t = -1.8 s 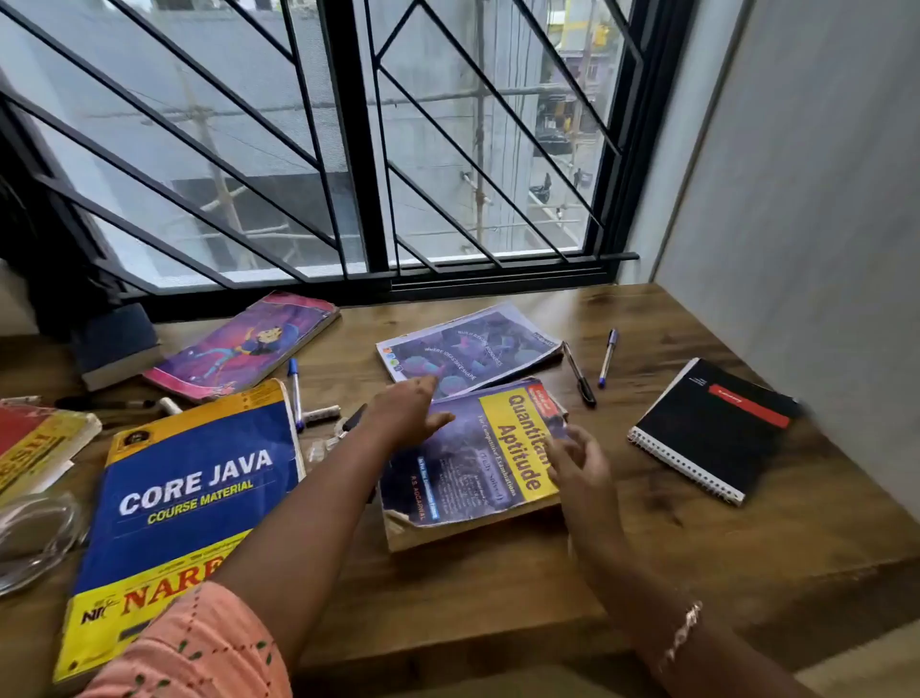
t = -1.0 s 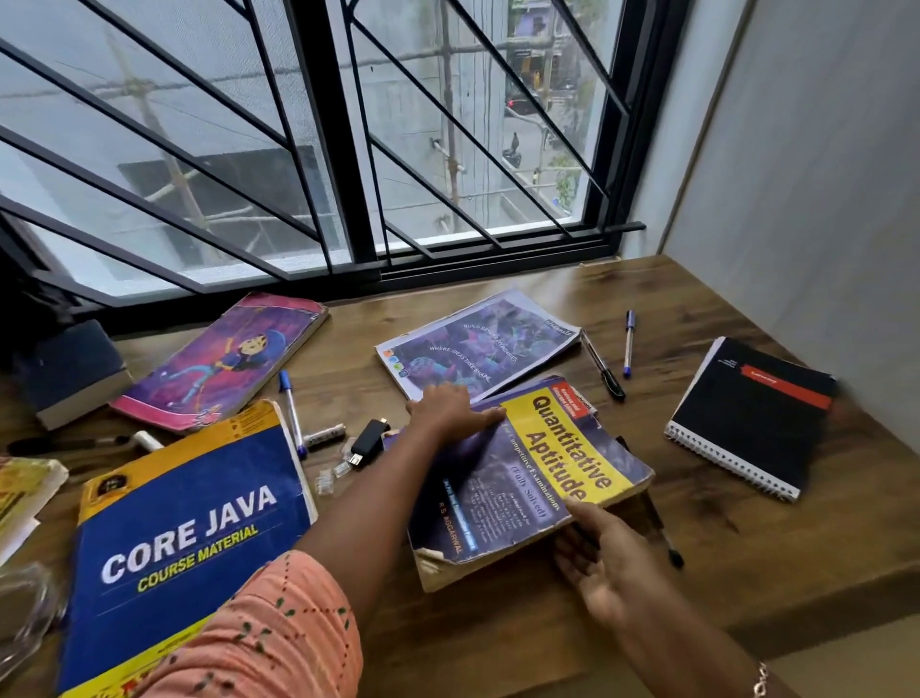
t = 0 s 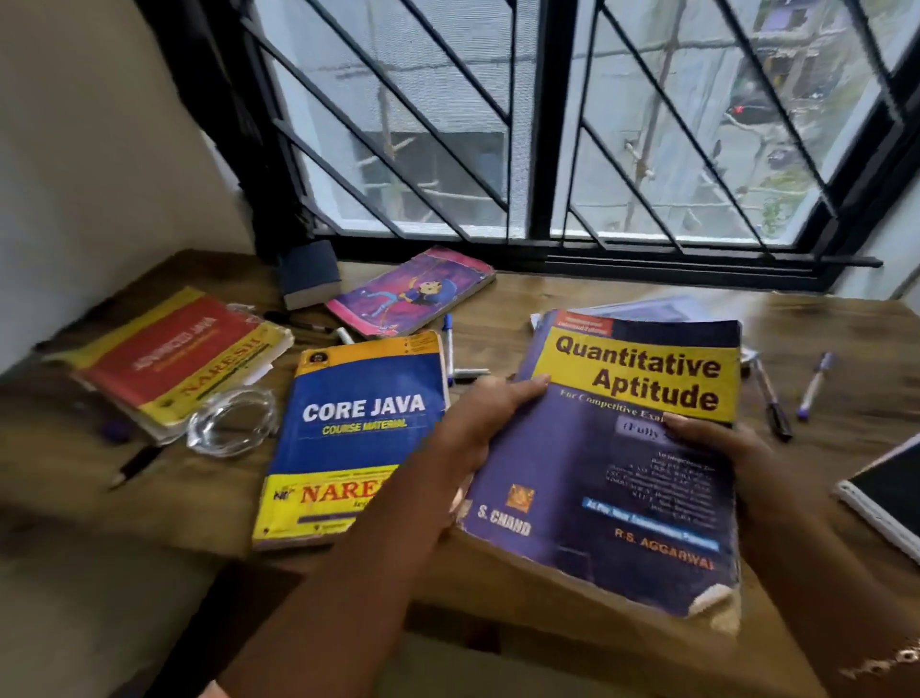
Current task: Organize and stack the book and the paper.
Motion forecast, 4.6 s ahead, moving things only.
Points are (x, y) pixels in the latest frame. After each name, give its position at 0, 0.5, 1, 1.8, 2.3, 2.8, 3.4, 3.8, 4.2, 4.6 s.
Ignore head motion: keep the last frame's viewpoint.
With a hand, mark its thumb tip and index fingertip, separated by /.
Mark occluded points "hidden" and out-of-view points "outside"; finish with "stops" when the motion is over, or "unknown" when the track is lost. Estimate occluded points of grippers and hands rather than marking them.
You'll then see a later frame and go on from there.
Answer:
purple Quantitative Aptitude book: (615, 453) (413, 413) (379, 437) (361, 432) (449, 427) (586, 420) (591, 495) (597, 498) (598, 487) (598, 484)
blue and yellow Core Java book: (359, 432) (359, 432) (359, 432) (275, 434) (349, 419) (465, 398) (485, 448) (488, 504) (494, 503) (496, 530)
purple and white Classmate notebook: (640, 309) (640, 309) (640, 309) (640, 309) (640, 309) (640, 309) (640, 309) (638, 339) (626, 333) (616, 329)
left hand: (552, 382)/(554, 399) (344, 382)/(347, 399) (329, 397)/(313, 420) (306, 400)/(322, 400) unknown
right hand: (660, 424)/(653, 403) (428, 383)/(427, 384) (396, 406)/(401, 401) (386, 394)/(387, 393) unknown

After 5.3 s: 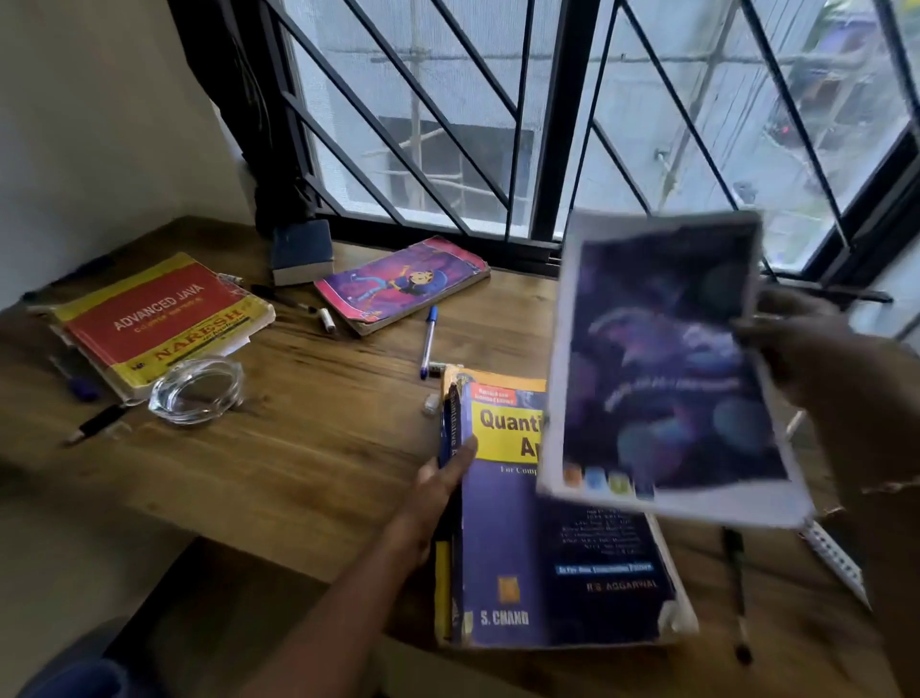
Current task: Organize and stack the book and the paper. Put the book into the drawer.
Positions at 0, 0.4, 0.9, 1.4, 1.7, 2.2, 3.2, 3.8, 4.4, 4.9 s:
purple Quantitative Aptitude book: (520, 511) (455, 501) (490, 515) (501, 517) (502, 504) (494, 515) (495, 472) stops
blue and yellow Core Java book: (444, 547) (441, 553) (475, 553) (483, 559) (481, 545) (476, 567) (485, 496) stops
purple and white Classmate notebook: (664, 367) (562, 508) (595, 507) (605, 510) (609, 506) (593, 499) (600, 503) stops
left hand: (477, 443)/(488, 454) (474, 440)/(491, 454) (526, 466)/(510, 462) (508, 449)/(499, 439) (516, 454)/(500, 450) (561, 472)/(526, 463) outside (432, 643)/(479, 637) outside outside
right hand: (721, 342)/(699, 316) (618, 452)/(608, 428) (637, 453)/(644, 435) (661, 458)/(670, 450) (664, 459)/(669, 452) (652, 450)/(661, 445) outside outside outside outside

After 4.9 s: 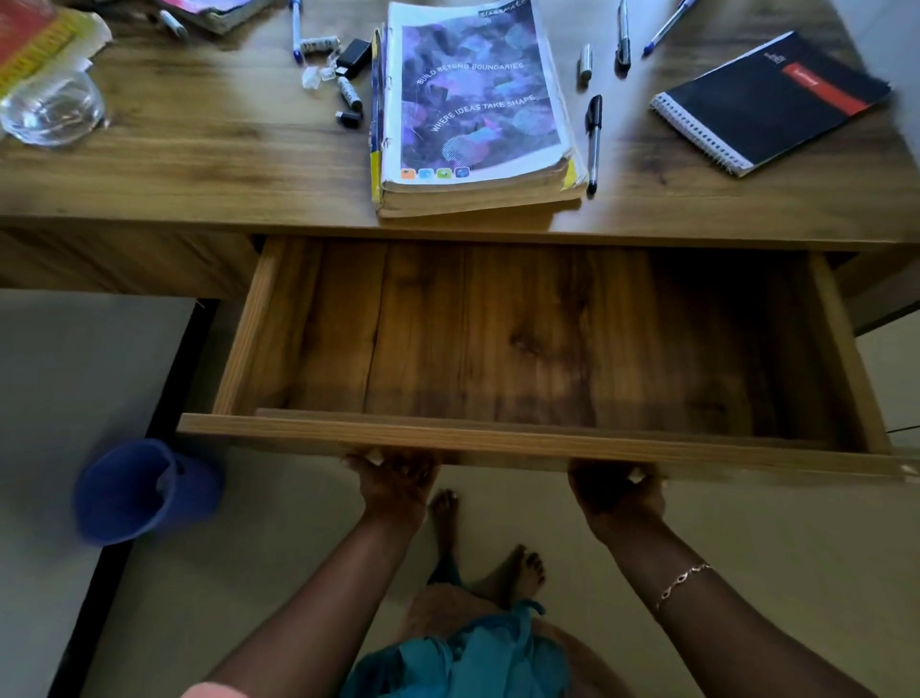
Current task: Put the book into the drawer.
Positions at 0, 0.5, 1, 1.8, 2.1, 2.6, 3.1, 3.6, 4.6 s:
purple Quantitative Aptitude book: (382, 122) (382, 122) (382, 122) (382, 122) (385, 99) (390, 90) (376, 79) (325, 124) (307, 320)
blue and yellow Core Java book: (375, 137) (375, 137) (375, 137) (375, 137) (374, 93) (378, 76) (365, 64) (302, 120) (294, 333)
purple and white Classmate notebook: (467, 95) (467, 95) (467, 95) (467, 95) (470, 84) (476, 101) (477, 73) (481, 122) (399, 346)
wooden desk drawer: (539, 360) (546, 391) (548, 395) (534, 385) stops
left hand: (353, 443)/(404, 429) (440, 520)/(471, 524) (554, 579)/(527, 468) (505, 329)/(480, 308) (388, 93)/(373, 148) (417, 83)/(420, 102) (416, 92)/(429, 100) (367, 134)/(378, 172) (334, 353)/(315, 361)
right hand: (642, 448)/(626, 448) (615, 531)/(579, 530) (528, 566)/(519, 469) (556, 360)/(538, 382) (584, 101)/(577, 123) (533, 50)/(540, 80) (532, 24)/(524, 38) (535, 106)/(510, 134) (421, 353)/(418, 359)

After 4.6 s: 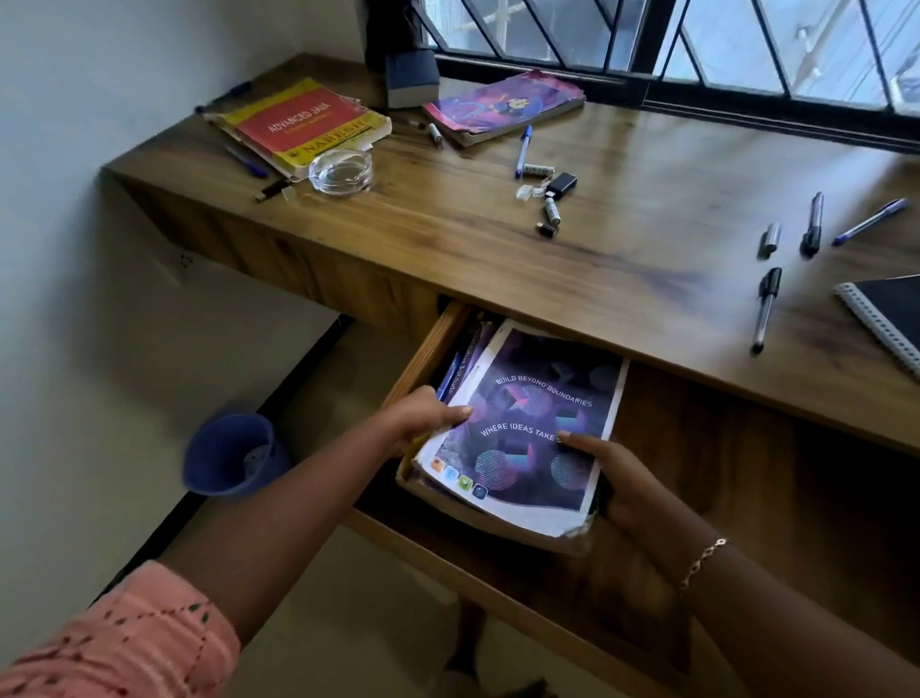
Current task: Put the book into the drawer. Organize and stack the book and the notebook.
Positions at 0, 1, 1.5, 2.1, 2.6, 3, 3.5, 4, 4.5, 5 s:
purple Quantitative Aptitude book: (457, 374) (435, 413) (433, 425) (447, 409) hidden hidden hidden hidden hidden hidden
blue and yellow Core Java book: (444, 381) (428, 417) (412, 454) (431, 430) hidden hidden hidden hidden hidden hidden
purple and white Classmate notebook: (529, 425) (506, 445) (509, 446) (530, 411) (530, 411) hidden hidden hidden hidden hidden
wooden desk drawer: (676, 511) (676, 511) (676, 511) (704, 532) (706, 480) (703, 446) (699, 428) (707, 417) (702, 418) hidden
left hand: (476, 410)/(450, 410) (449, 478)/(421, 424) (506, 559)/(494, 469) (533, 507)/(520, 426) (571, 440)/(572, 346) (589, 391)/(598, 323) (608, 341)/(595, 340) (610, 334)/(607, 317) (616, 312)/(605, 262) (502, 183)/(488, 152)
right hand: (550, 439)/(544, 443) (547, 445)/(579, 432) (549, 465)/(584, 426) (543, 504)/(566, 419) (573, 447)/(612, 364) (592, 401)/(632, 333) (610, 383)/(636, 352) (612, 355)/(625, 325) (627, 326)/(637, 278) (496, 224)/(504, 190)

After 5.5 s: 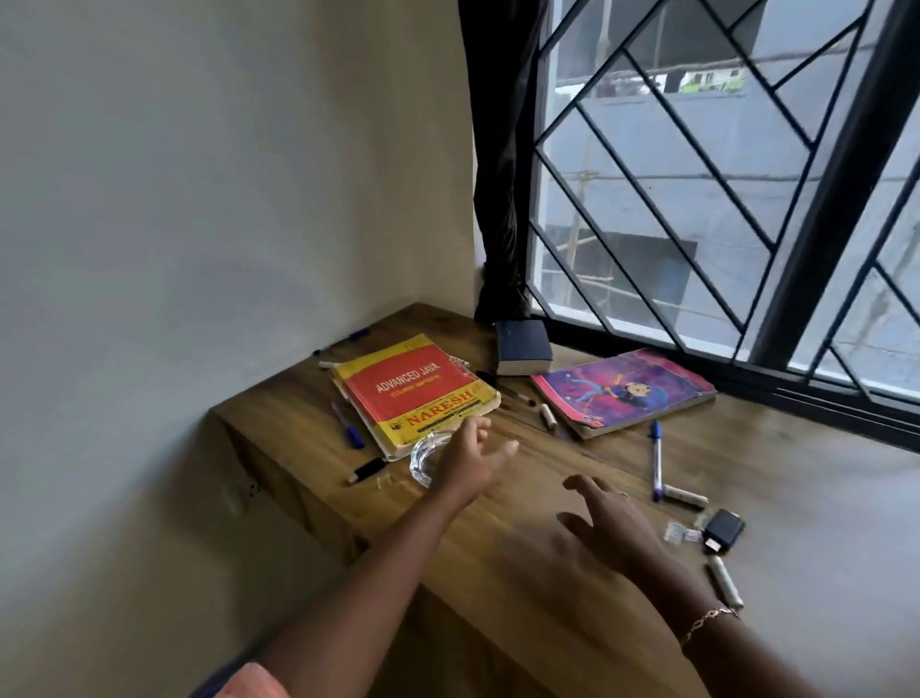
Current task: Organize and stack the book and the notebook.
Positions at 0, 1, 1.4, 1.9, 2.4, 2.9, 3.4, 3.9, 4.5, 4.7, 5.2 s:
red and yellow Advanced Java book: (411, 391) (409, 391) (411, 388) (411, 379) (426, 337) (612, 424) (851, 645) outside outside stops
left hand: (509, 438)/(489, 422) (393, 379)/(385, 387) (389, 381)/(383, 387) (381, 381)/(385, 381) (382, 329)/(404, 322) (548, 403)/(585, 409) (753, 608)/(757, 598) (816, 679)/(789, 656) (671, 451)/(654, 459) (624, 411)/(610, 409) (592, 391)/(572, 366)
right hand: (555, 507)/(558, 474) (477, 387)/(485, 393) (474, 381)/(480, 393) (462, 374)/(462, 370) (481, 362)/(473, 359) (684, 453)/(676, 440) outside outside (872, 556)/(903, 565) (751, 463)/(764, 462) (614, 416)/(618, 413)

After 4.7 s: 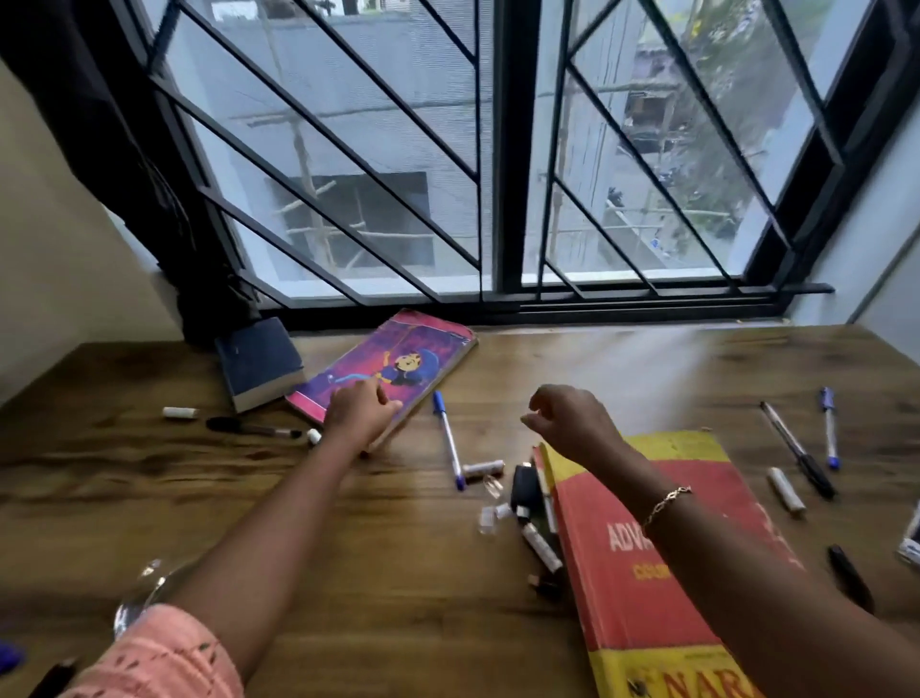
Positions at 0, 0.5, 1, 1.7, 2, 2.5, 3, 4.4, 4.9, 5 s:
pink cartoon-cover book: (388, 368) (392, 377) (381, 365) (459, 333) (628, 476) (721, 601) (758, 647) stops
black spiral notebook with red stripe: (911, 540) (911, 540) (911, 540) (911, 540) (911, 540) (911, 540) (911, 540) outside (774, 530) (726, 534)
left hand: (399, 400)/(383, 403) (363, 381)/(332, 359) (354, 334)/(341, 333) (422, 344)/(411, 323) (560, 479)/(543, 455) (602, 577)/(592, 569) (710, 495)/(667, 454) (864, 420)/(888, 406) (737, 392)/(744, 384) (692, 358)/(684, 349)
right hand: (523, 412)/(533, 402) (390, 410)/(394, 404) (388, 408)/(394, 398) (527, 366)/(520, 356) (669, 467)/(658, 445) (718, 570)/(716, 544) (773, 521)/(806, 533) outside (786, 465)/(767, 451) (742, 467)/(730, 458)

